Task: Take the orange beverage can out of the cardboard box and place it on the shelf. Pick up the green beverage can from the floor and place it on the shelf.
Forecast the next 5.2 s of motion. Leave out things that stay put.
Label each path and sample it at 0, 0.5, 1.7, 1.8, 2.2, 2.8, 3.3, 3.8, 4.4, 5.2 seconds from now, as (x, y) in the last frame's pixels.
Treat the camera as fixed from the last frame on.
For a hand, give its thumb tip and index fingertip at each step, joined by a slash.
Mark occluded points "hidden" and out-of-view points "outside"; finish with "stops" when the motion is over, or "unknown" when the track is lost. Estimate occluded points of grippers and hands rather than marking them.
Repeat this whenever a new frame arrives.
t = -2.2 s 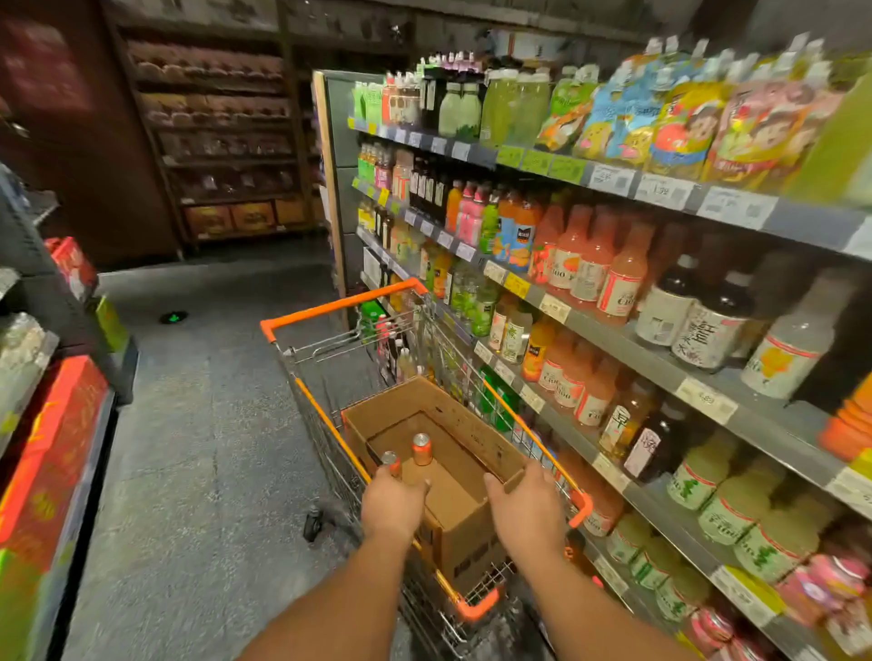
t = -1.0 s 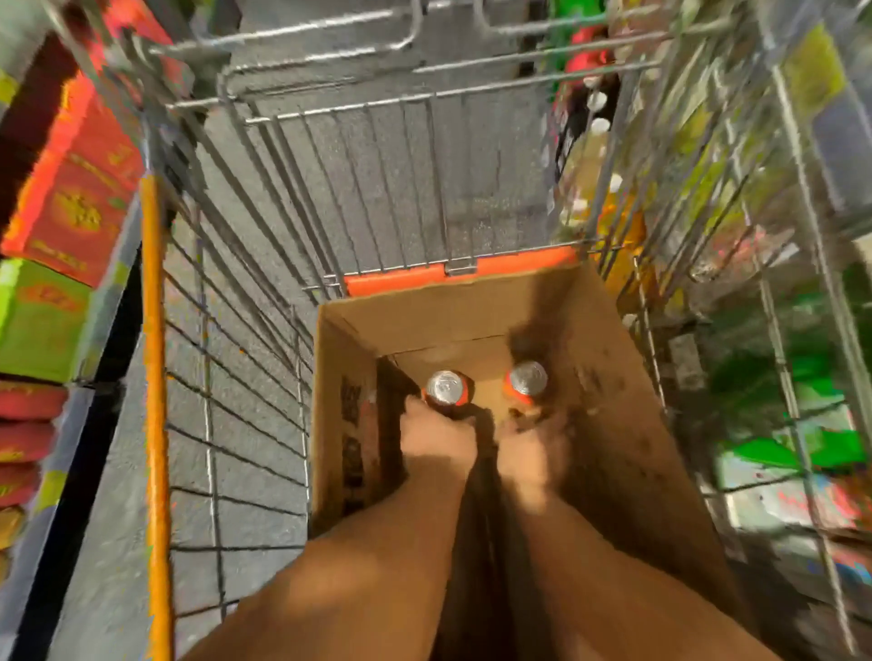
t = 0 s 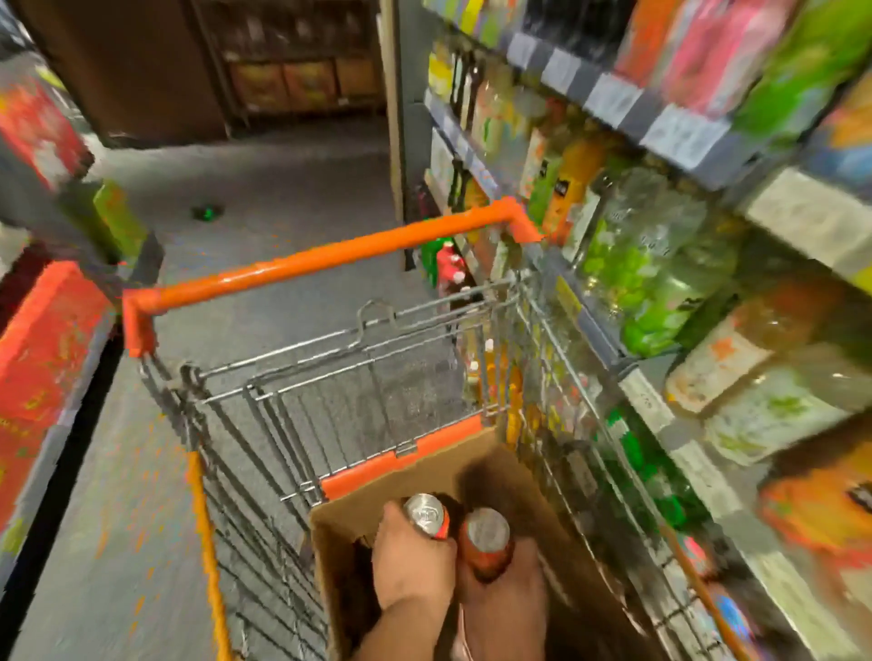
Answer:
orange beverage can: (428, 518) (802, 579) hidden hidden hidden hidden hidden hidden hidden hidden
orange beverage can: (485, 540) outside hidden hidden hidden hidden hidden hidden hidden hidden
left hand: (447, 529)/(419, 521) outside/(787, 552) unknown
right hand: (452, 548)/(491, 553) outside unknown

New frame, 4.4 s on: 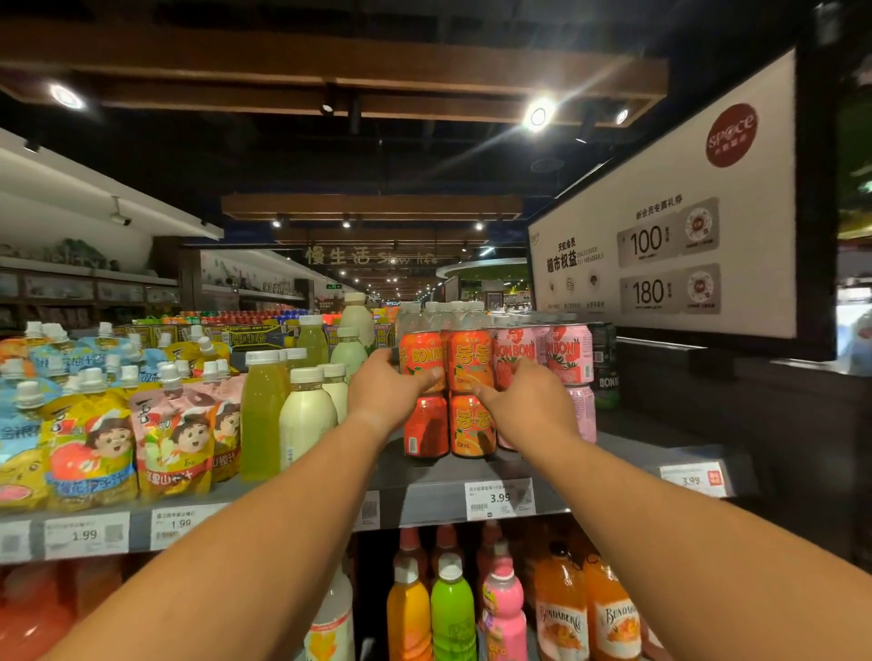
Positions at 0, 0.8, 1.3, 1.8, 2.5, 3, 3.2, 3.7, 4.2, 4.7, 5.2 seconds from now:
green beverage can: hidden hidden outside outside outside outside outside outside outside outside (754, 428)
green beverage can: hidden hidden outside outside outside outside outside outside outside outside (862, 418)
left hand: (440, 370)/(411, 360) outside unknown
right hand: (475, 383)/(510, 382) outside unknown

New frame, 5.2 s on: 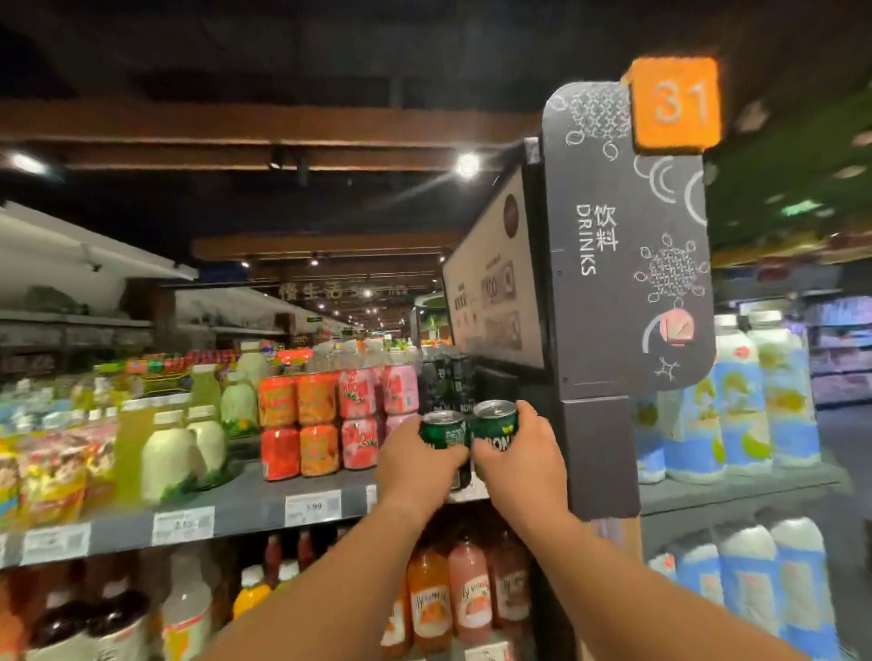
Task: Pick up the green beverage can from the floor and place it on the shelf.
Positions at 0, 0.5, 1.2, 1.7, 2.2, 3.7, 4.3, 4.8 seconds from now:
green beverage can: (444, 439) (452, 405) (449, 410) (442, 409) (439, 411) (439, 424) stops
green beverage can: (496, 428) (482, 399) (475, 407) (471, 403) (467, 403) (469, 416) stops
left hand: (464, 450)/(448, 432) (467, 411)/(446, 407) (448, 429)/(439, 423) (435, 411)/(428, 411) (443, 416)/(430, 417) (484, 561)/(444, 518) outside outside
right hand: (476, 438)/(499, 412) (481, 416)/(480, 415) (484, 410)/(492, 405) (478, 405)/(483, 402) (464, 412)/(480, 406) (512, 570)/(551, 553) unknown

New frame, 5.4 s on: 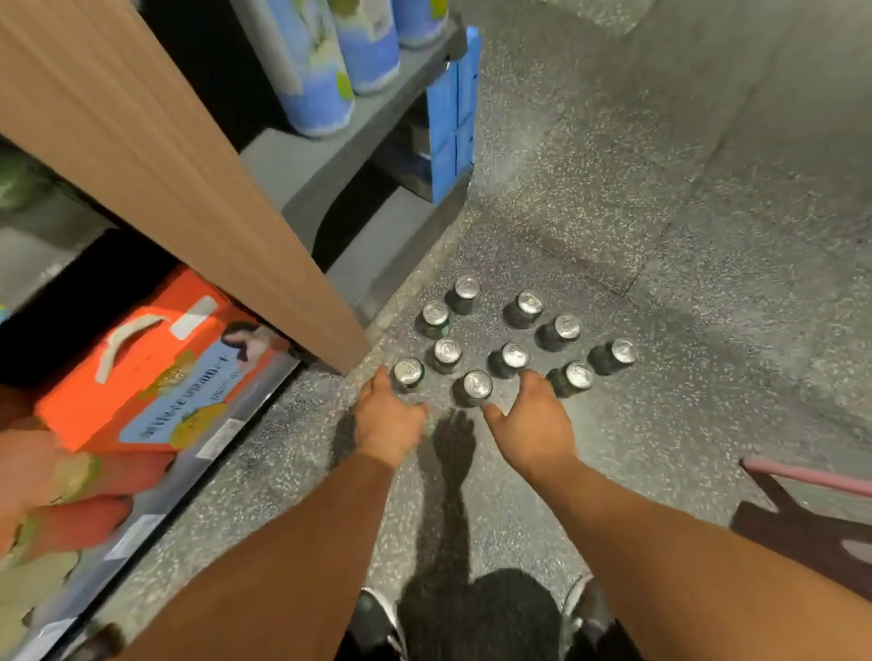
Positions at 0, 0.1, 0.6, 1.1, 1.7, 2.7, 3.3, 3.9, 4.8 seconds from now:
green beverage can: (406, 375) (406, 375) (413, 370) (415, 373) (236, 162) hidden hidden hidden hidden
green beverage can: (473, 388) (473, 388) (467, 386) (466, 385) (474, 145) hidden hidden hidden hidden
left hand: (424, 407)/(378, 365) (425, 397)/(380, 364) (420, 389)/(398, 350) (419, 391)/(400, 359) (338, 204)/(174, 130) unknown
right hand: (488, 402)/(519, 378) (482, 397)/(508, 375) (459, 402)/(483, 364) (470, 401)/(479, 376) (438, 241)/(521, 120) unknown

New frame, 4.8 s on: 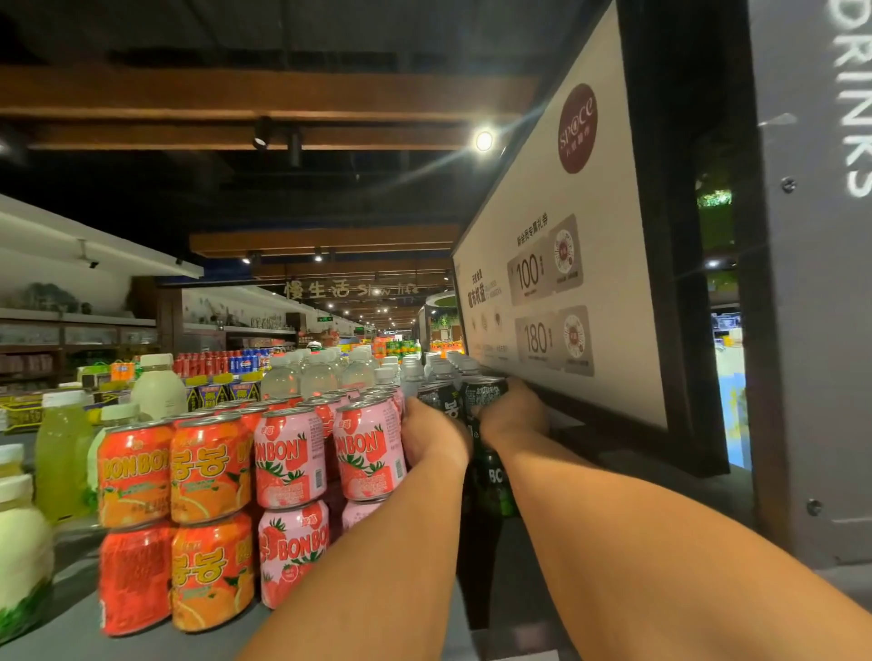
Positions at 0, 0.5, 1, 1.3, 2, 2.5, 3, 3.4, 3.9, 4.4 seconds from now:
left hand: (410, 398)/(423, 410) (416, 398)/(415, 407) (450, 426)/(403, 404) (459, 422)/(402, 409) (473, 591)/(405, 486) unknown
right hand: (478, 407)/(493, 392) (480, 406)/(492, 391) (487, 422)/(501, 393) (481, 426)/(508, 400) outside/(696, 597) unknown

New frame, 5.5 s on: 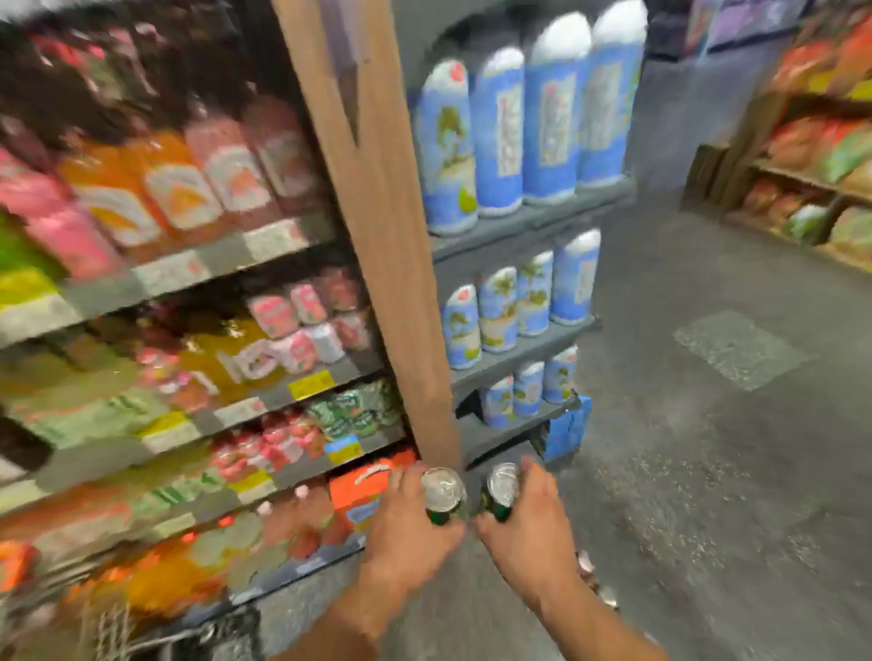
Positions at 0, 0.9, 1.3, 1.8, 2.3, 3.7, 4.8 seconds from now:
green beverage can: (443, 496) outside outside outside outside hidden outside
green beverage can: (501, 491) outside outside outside outside outside outside
left hand: (467, 524)/(439, 478) outside outside outside outside outside (360, 508)/(354, 447)
right hand: (480, 520)/(508, 470) outside outside outside outside outside (513, 633)/(656, 652)

